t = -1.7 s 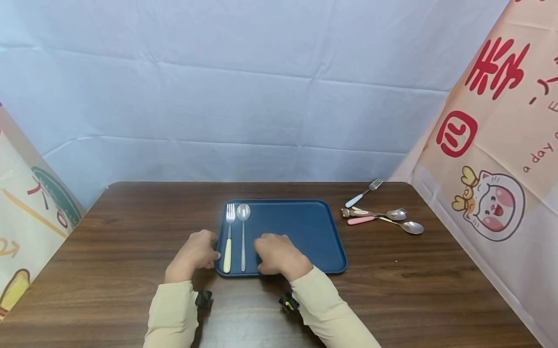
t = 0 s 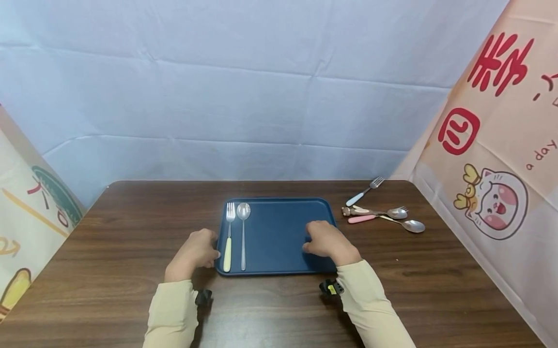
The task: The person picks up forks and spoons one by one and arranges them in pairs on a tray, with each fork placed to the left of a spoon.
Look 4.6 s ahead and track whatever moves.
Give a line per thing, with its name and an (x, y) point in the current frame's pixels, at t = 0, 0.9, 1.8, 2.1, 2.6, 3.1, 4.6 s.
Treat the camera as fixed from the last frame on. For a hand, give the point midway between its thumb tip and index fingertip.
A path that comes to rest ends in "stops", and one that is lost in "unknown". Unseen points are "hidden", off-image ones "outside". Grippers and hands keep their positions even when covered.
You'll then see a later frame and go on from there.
right hand: (311, 242) (335, 234) (353, 228) (354, 227) (354, 223) (355, 223) (374, 233)

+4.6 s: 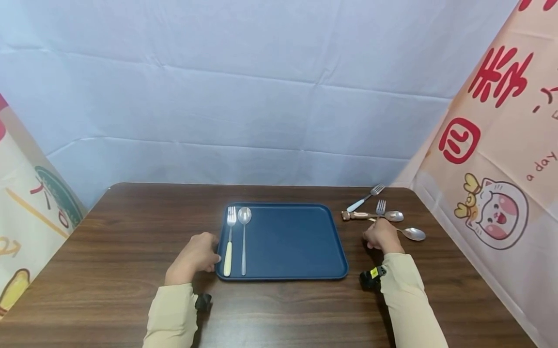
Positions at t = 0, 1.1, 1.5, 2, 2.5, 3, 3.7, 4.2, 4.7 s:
pink-handled fork: (379, 217) (376, 217) (387, 226) (392, 228) (385, 225) (378, 221) (366, 221) (354, 219) (346, 220)
right hand: (375, 239) (392, 229) (402, 232) (404, 238) (399, 235) (394, 232) (380, 232) (372, 231) (361, 234)

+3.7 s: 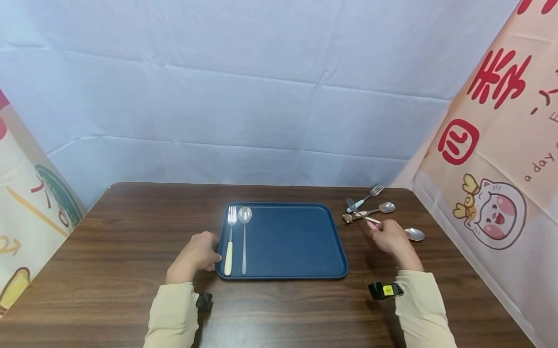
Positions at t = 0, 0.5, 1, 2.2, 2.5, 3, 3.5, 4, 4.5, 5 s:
pink-handled fork: (366, 220) (354, 219) (346, 220) (319, 218) (312, 224) (302, 228) (291, 233) (280, 236) (275, 238) (274, 238)
right hand: (380, 232) (371, 231) (361, 233) (331, 232) (322, 237) (309, 242) (296, 245) (286, 249) (280, 250) (279, 250)

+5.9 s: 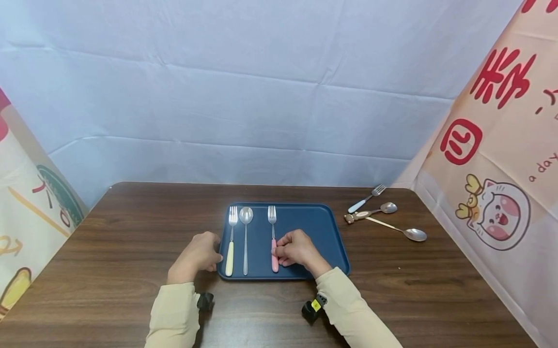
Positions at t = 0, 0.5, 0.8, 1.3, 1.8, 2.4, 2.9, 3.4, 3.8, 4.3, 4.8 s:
right hand: (281, 250) (281, 256) (285, 257) (285, 256) (299, 249) (326, 236) (341, 227) (351, 224) (358, 219) (357, 215) (364, 217)

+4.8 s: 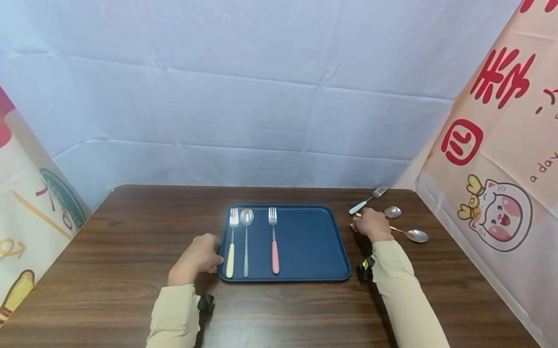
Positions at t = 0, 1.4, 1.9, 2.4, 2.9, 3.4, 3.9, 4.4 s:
spoon with brown bear handle: (376, 219) (378, 222) (381, 222) (380, 221) (377, 223) (365, 223) (353, 223) (338, 225)
right hand: (364, 218) (376, 229) (379, 229) (377, 227) (375, 229) (362, 228) (350, 229) (336, 231)

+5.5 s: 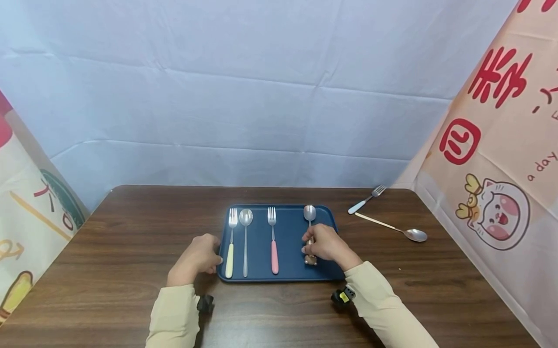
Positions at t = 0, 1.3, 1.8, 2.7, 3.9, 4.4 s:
spoon with brown bear handle: (310, 235) (288, 240) stops
right hand: (310, 245) (289, 253) (287, 252) (289, 252) (318, 237) (334, 230)

